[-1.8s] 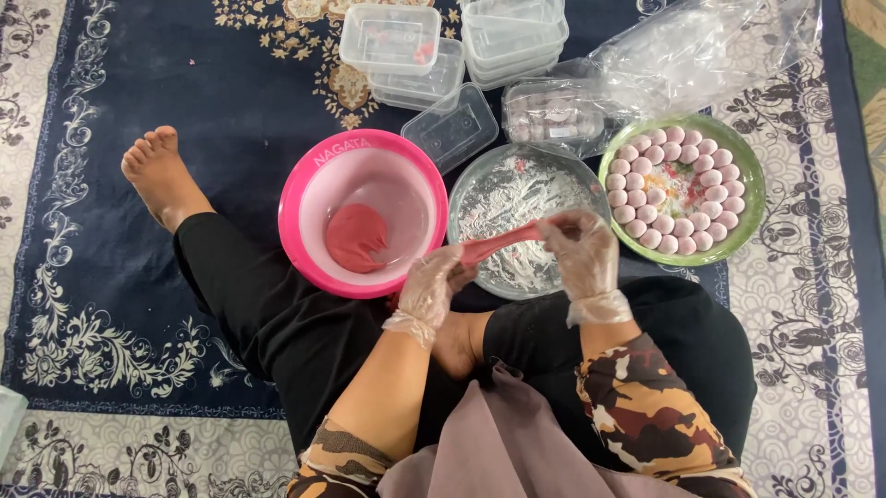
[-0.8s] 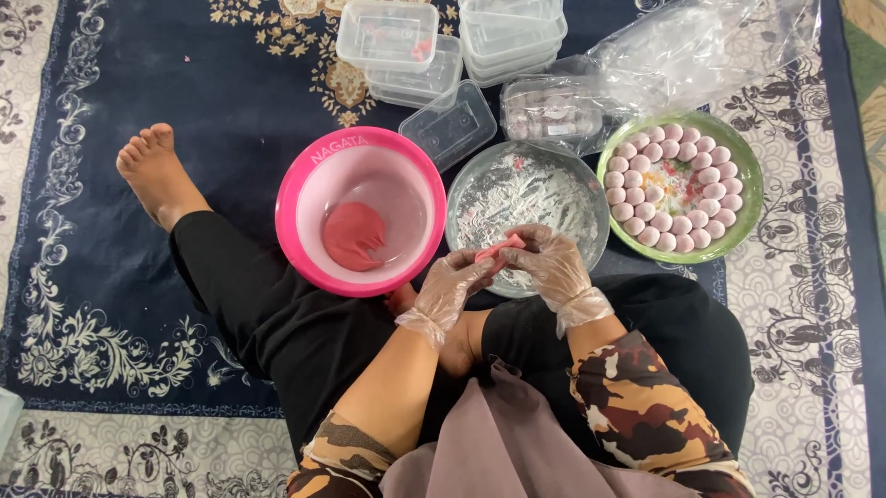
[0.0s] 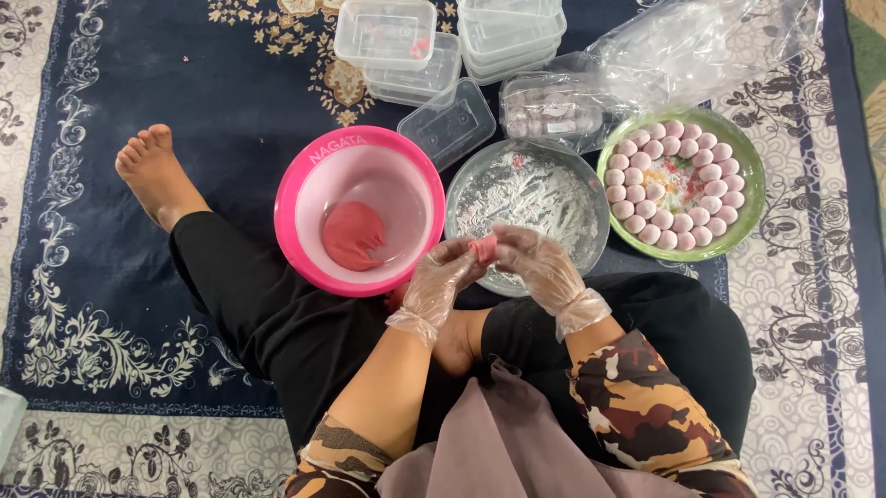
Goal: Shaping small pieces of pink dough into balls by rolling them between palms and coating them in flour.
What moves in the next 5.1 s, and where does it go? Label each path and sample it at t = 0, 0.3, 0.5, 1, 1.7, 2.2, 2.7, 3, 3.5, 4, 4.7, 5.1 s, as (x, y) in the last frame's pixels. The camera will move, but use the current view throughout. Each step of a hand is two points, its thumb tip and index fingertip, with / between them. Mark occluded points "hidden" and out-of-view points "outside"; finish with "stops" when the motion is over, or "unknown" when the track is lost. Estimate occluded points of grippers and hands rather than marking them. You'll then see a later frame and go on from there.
small pink dough piece: (482, 249) (484, 254) (484, 253) (496, 238) (472, 247) (507, 245) (477, 255) (487, 255) (481, 250) (480, 254) (491, 240) (481, 252)
left hand: (479, 248)/(476, 244) (496, 260)/(486, 239) (498, 256)/(491, 243) (462, 239)/(454, 241) (477, 254)/(472, 241) (487, 256)/(471, 224) (482, 257)/(474, 250) (489, 264)/(481, 252) (488, 264)/(479, 245) (491, 259)/(481, 247) (460, 242)/(455, 240) (491, 255)/(489, 249)
right hand: (493, 249)/(490, 227) (477, 268)/(485, 241) (473, 259)/(477, 241) (518, 226)/(527, 214) (458, 259)/(454, 250) (502, 240)/(503, 223) (484, 250)/(472, 242) (481, 262)/(483, 233) (484, 248)/(478, 234) (479, 258)/(479, 243) (518, 226)/(526, 218) (475, 260)/(480, 259)

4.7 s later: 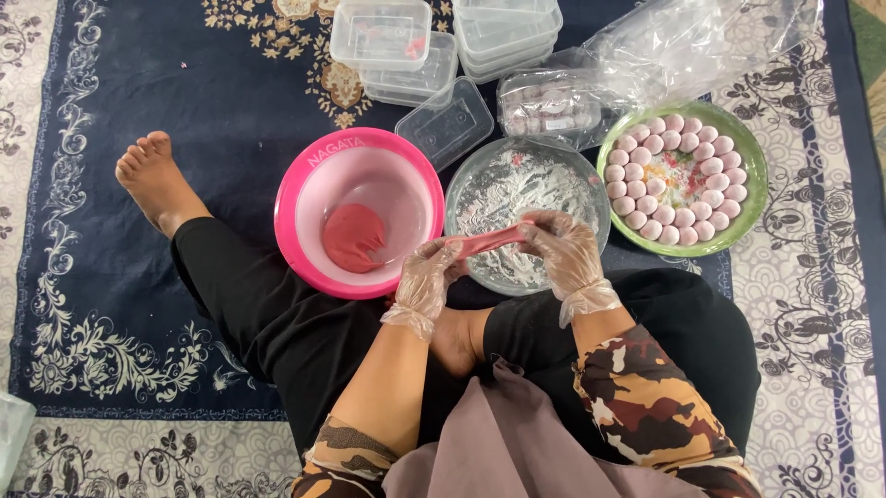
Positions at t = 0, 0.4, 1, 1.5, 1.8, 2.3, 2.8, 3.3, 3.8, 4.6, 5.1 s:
small pink dough piece: (490, 241) (481, 252) (490, 245) (478, 256) (480, 252) (480, 251) (486, 245) (481, 252) (488, 244) (479, 255) (469, 250)
left hand: (460, 243)/(454, 241) (491, 256)/(488, 249) (489, 256)/(481, 243) (473, 252)/(472, 244) (480, 254)/(473, 239) (487, 250)/(479, 244) (443, 240)/(449, 242) (487, 256)/(486, 253) (485, 255)/(479, 246) (480, 260)/(472, 238) (473, 249)/(464, 242)
right hand: (517, 226)/(525, 218) (474, 261)/(480, 260) (479, 257)/(490, 234) (476, 256)/(478, 241) (472, 263)/(476, 239) (487, 258)/(491, 244) (518, 231)/(523, 224) (474, 256)/(480, 252) (482, 246)/(489, 230) (474, 261)/(476, 242) (474, 255)/(476, 248)

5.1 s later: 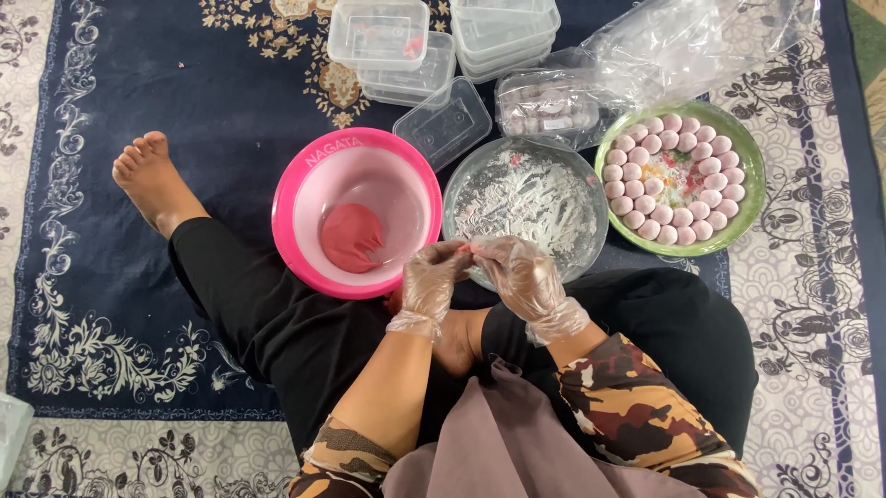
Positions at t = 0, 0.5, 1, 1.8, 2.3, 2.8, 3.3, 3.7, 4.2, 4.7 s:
small pink dough piece: (468, 249) (479, 259) (485, 263) (490, 268) (486, 259) (476, 256) (489, 273) stops
left hand: (472, 249)/(463, 241) (496, 262)/(483, 250) (477, 254)/(469, 249) (481, 262)/(476, 255) (486, 257)/(482, 250) (463, 260)/(460, 245) (466, 260)/(473, 256) (478, 258)/(473, 255) (477, 258)/(476, 251) (483, 262)/(476, 263)
right hand: (473, 255)/(475, 247) (469, 273)/(467, 240) (470, 276)/(470, 247) (469, 283)/(473, 253) (476, 279)/(472, 242) (476, 260)/(474, 219) (475, 270)/(471, 258) (480, 276)/(474, 240) (467, 284)/(467, 234) (479, 271)/(475, 246)

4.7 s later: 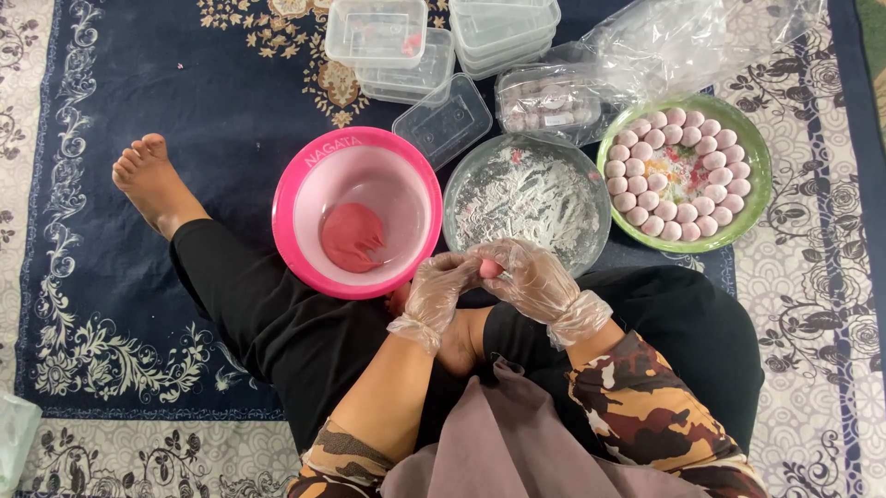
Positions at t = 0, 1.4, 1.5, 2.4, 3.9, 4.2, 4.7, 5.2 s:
small pink dough piece: (489, 268) hidden hidden hidden hidden hidden hidden (410, 280)
left hand: (484, 262)/(477, 262) (484, 225)/(462, 205) (430, 253)/(461, 232) (437, 297)/(396, 224) (358, 236)/(418, 200) (415, 308)/(473, 238) (354, 235)/(404, 204) (334, 238)/(387, 200)
right hand: (479, 271)/(475, 246) (436, 252)/(493, 212) (427, 263)/(469, 203) (413, 356)/(407, 263) (417, 361)/(407, 267) (430, 351)/(413, 287) (418, 387)/(392, 294) (437, 367)/(421, 276)

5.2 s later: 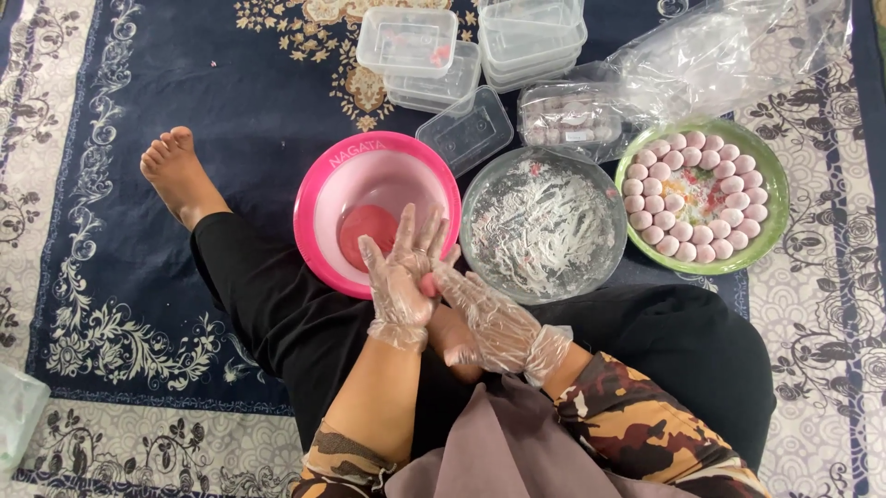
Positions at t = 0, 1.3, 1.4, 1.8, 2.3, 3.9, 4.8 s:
small pink dough piece: (429, 284) (563, 206) (560, 223) (545, 243) (509, 243) (516, 197) (528, 218)
left hand: (358, 238)/(411, 204) (447, 248)/(463, 235) (445, 249)/(463, 237) (444, 255)/(458, 234) (446, 253)/(458, 234) (458, 248)/(477, 243) (500, 322)/(491, 319)
right hand: (451, 370)/(440, 281) (567, 215)/(562, 190) (572, 223)/(571, 202) (536, 244)/(537, 231) (502, 243)/(498, 230) (517, 191)/(516, 189) (543, 221)/(540, 215)

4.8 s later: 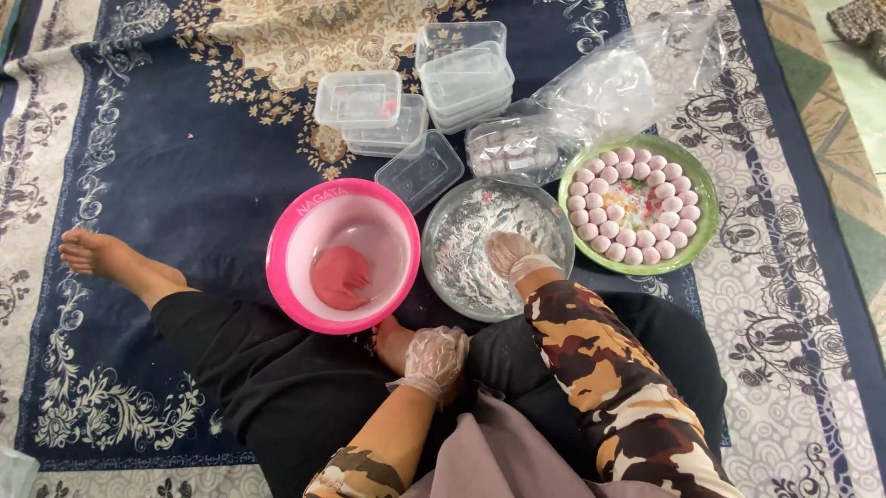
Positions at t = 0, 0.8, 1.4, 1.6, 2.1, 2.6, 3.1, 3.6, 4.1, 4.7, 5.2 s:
small pink dough piece: (494, 242) (570, 204) (639, 210) (627, 217) stops
small pink dough piece: hidden hidden hidden hidden hidden hidden hidden hidden (354, 272) (354, 286) (328, 267)
left hand: (468, 340)/(461, 339) (467, 331)/(466, 333) (468, 326)/(467, 325) (467, 325)/(468, 328) (467, 328)/(469, 320) (307, 272)/(300, 264) (276, 276)/(265, 263) (291, 272)/(275, 259) (287, 266)/(273, 248) (289, 262)/(275, 251) (325, 266)/(324, 251)
right hand: (506, 243)/(504, 238) (562, 192)/(568, 202) (628, 176)/(637, 170) (645, 167)/(647, 164) (539, 262)/(530, 246) (403, 288)/(392, 281) (351, 285)/(364, 278) (368, 289)/(381, 294) (358, 284)/(359, 274) (352, 294)/(353, 291) (333, 290)/(335, 274)

